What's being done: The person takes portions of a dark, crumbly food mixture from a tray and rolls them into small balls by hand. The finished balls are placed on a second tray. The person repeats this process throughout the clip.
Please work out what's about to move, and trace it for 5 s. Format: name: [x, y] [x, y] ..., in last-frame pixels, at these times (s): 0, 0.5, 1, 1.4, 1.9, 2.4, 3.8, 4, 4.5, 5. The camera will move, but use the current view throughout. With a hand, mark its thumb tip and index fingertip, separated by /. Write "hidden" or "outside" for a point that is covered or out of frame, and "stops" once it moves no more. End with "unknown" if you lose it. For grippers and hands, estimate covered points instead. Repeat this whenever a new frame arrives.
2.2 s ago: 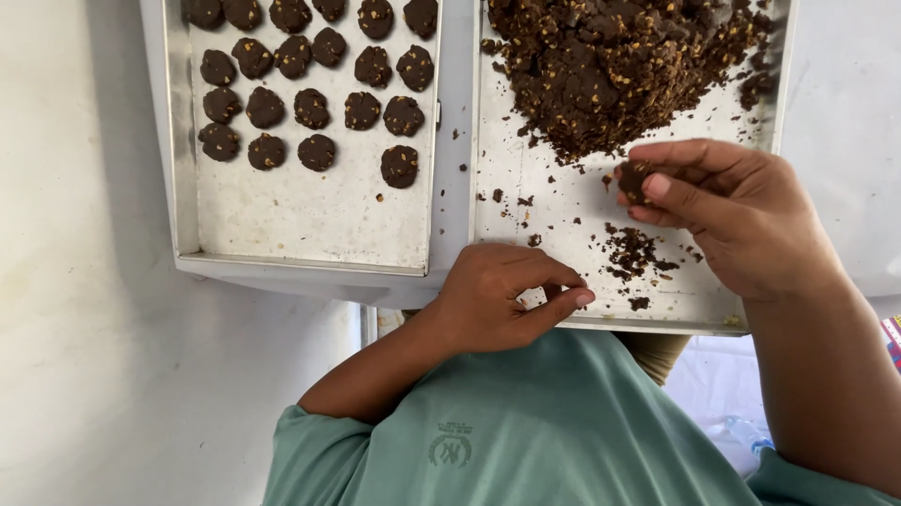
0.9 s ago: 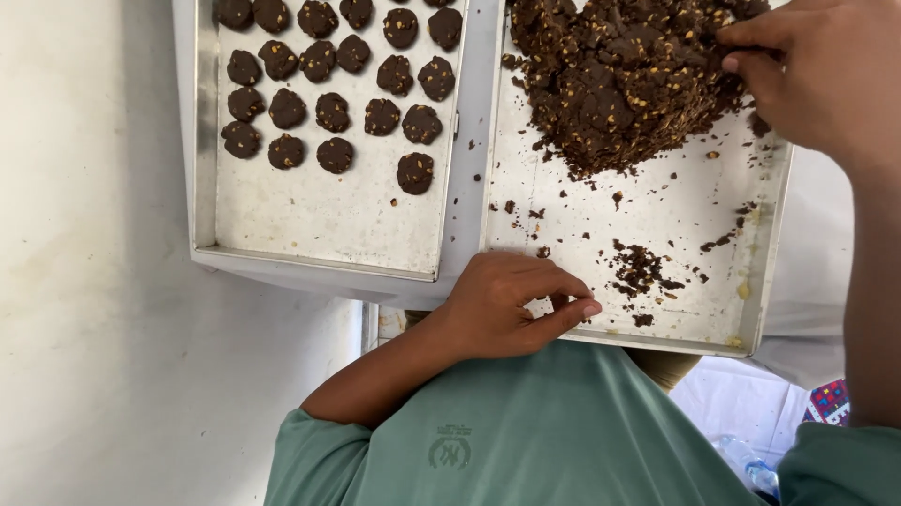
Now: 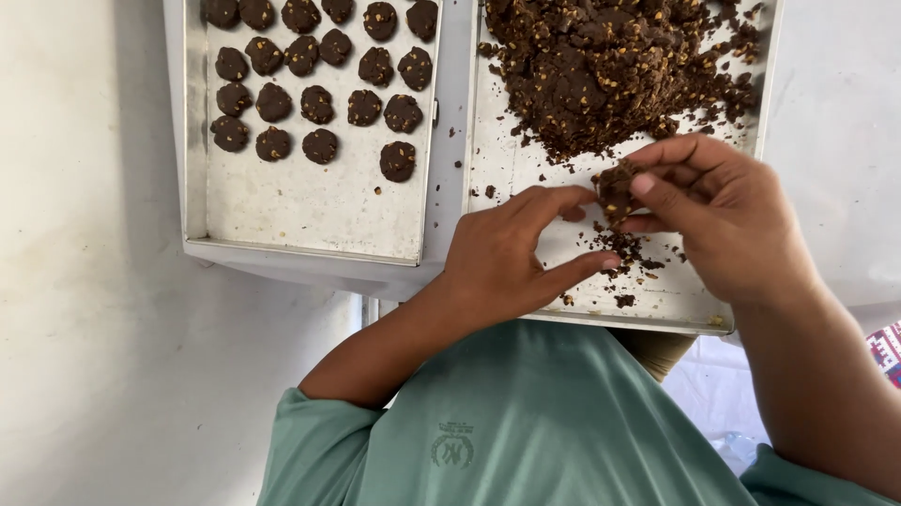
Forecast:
dark nutty dough portion: [617, 191] [609, 195] [599, 210] [629, 192] [588, 201] hidden [519, 207] [542, 219] [608, 187] [619, 212]
left hand: [612, 261]/[594, 195] [589, 225]/[589, 197] [590, 228]/[583, 193] [580, 208]/[583, 186] [521, 141]/[604, 135] [512, 151]/[587, 167] [480, 133]/[567, 162] [491, 146]/[597, 155] [522, 197]/[590, 144] [474, 176]/[545, 150]
right hand: [635, 189]/[631, 168] [604, 217]/[600, 160] [596, 220]/[596, 189] [626, 206]/[626, 163] [584, 229]/[580, 165] [561, 249]/[532, 223] [547, 248]/[525, 239] [537, 241]/[518, 219] [611, 201]/[625, 152] [633, 250]/[627, 223]

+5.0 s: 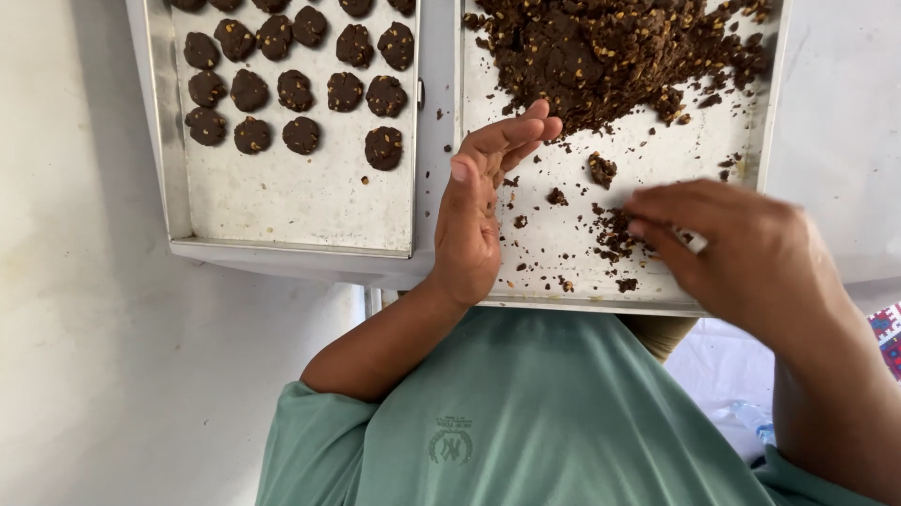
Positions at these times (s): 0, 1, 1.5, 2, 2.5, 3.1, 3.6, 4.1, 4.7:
dark nutty dough portion: [618, 195] [642, 245] [677, 196] hidden hidden hidden hidden hidden hidden
left hand: [458, 165]/[536, 132] [634, 261]/[636, 233] [599, 235]/[594, 216] [591, 224]/[583, 215] [595, 226]/[587, 217] [487, 140]/[588, 131] [442, 137]/[561, 111] [453, 125]/[535, 120] [431, 134]/[530, 142]
right hand: [633, 234]/[627, 205] [664, 222]/[624, 211] [674, 197]/[641, 195] [684, 184]/[677, 247] [720, 152]/[708, 242] [605, 239]/[590, 172] [521, 241]/[499, 219] [512, 271]/[493, 187] [502, 304]/[505, 201]

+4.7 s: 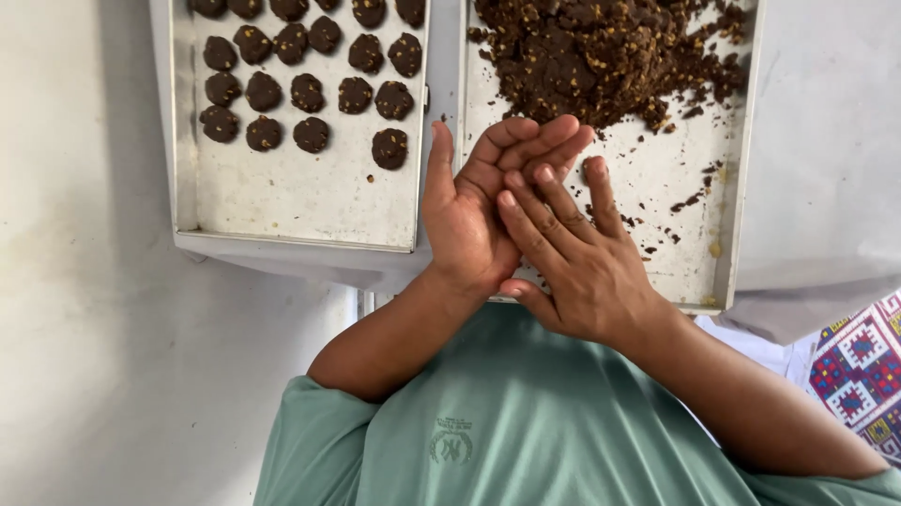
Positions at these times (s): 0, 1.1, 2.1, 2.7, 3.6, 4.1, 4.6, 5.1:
left hand: [438, 130]/[530, 136] [396, 139]/[510, 97] [391, 138]/[491, 85] [443, 167]/[546, 130] [436, 157]/[552, 109] [427, 136]/[547, 94] [407, 123]/[524, 76] [408, 114]/[519, 59]
right hand: [502, 293]/[505, 196] [522, 292]/[511, 187] [508, 319]/[491, 223] [522, 302]/[505, 206] [522, 292]/[513, 203] [530, 291]/[522, 202] [512, 295]/[507, 215] [506, 300]/[494, 228]

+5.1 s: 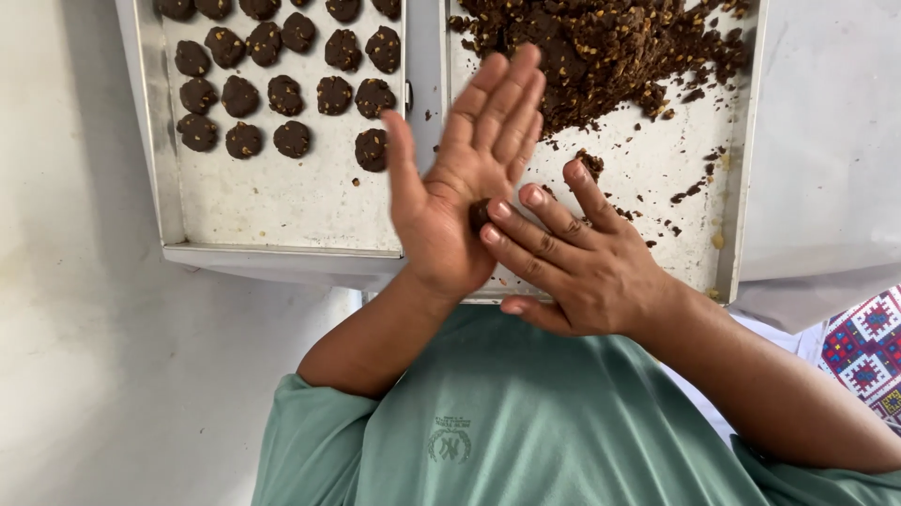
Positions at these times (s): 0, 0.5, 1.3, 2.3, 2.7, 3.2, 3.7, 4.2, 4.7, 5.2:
dark nutty dough portion: [481, 215] [482, 216] [482, 217] [490, 207] [520, 211] hidden hidden hidden [480, 188] [489, 202]
left hand: [385, 123]/[502, 57] [425, 164]/[540, 92] [362, 153]/[480, 64] [379, 148]/[479, 88] [421, 149]/[526, 101] [440, 154]/[548, 111] [384, 141]/[487, 81] [422, 143]/[559, 95] [358, 130]/[473, 59] [392, 132]/[515, 93]
right hand: [501, 308]/[485, 235] [523, 331]/[503, 242] [506, 305]/[494, 225] [502, 292]/[488, 211] [521, 237]/[510, 222] [530, 234]/[520, 227] [501, 309]/[478, 254] [515, 288]/[511, 195] [496, 280]/[491, 190] [520, 223]/[516, 192]

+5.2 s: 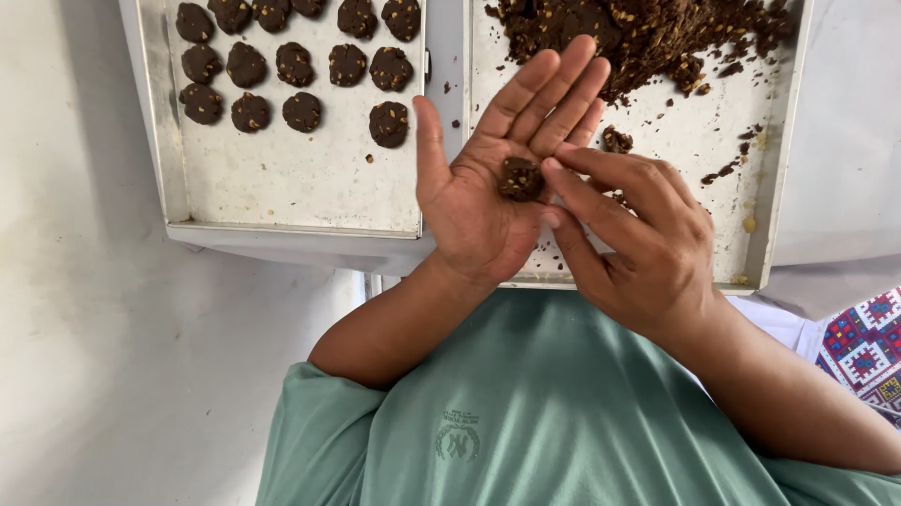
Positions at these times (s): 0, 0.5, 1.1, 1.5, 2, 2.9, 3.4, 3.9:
dark nutty dough portion: [520, 179] [533, 195] [620, 145] hidden hidden hidden [686, 134] [703, 162]
left hand: [416, 101]/[554, 58] [450, 112]/[581, 85] [440, 122]/[541, 69] [422, 138]/[523, 88] [416, 141]/[529, 109] [396, 213]/[515, 177] [399, 207]/[512, 176] [389, 202]/[510, 169]
right hand: [552, 201]/[550, 167] [537, 203]/[531, 162] [617, 159]/[632, 109] [637, 146]/[639, 141] [667, 132]/[655, 134] [675, 168]/[649, 172] [696, 134]/[672, 115] [687, 186]/[713, 159]

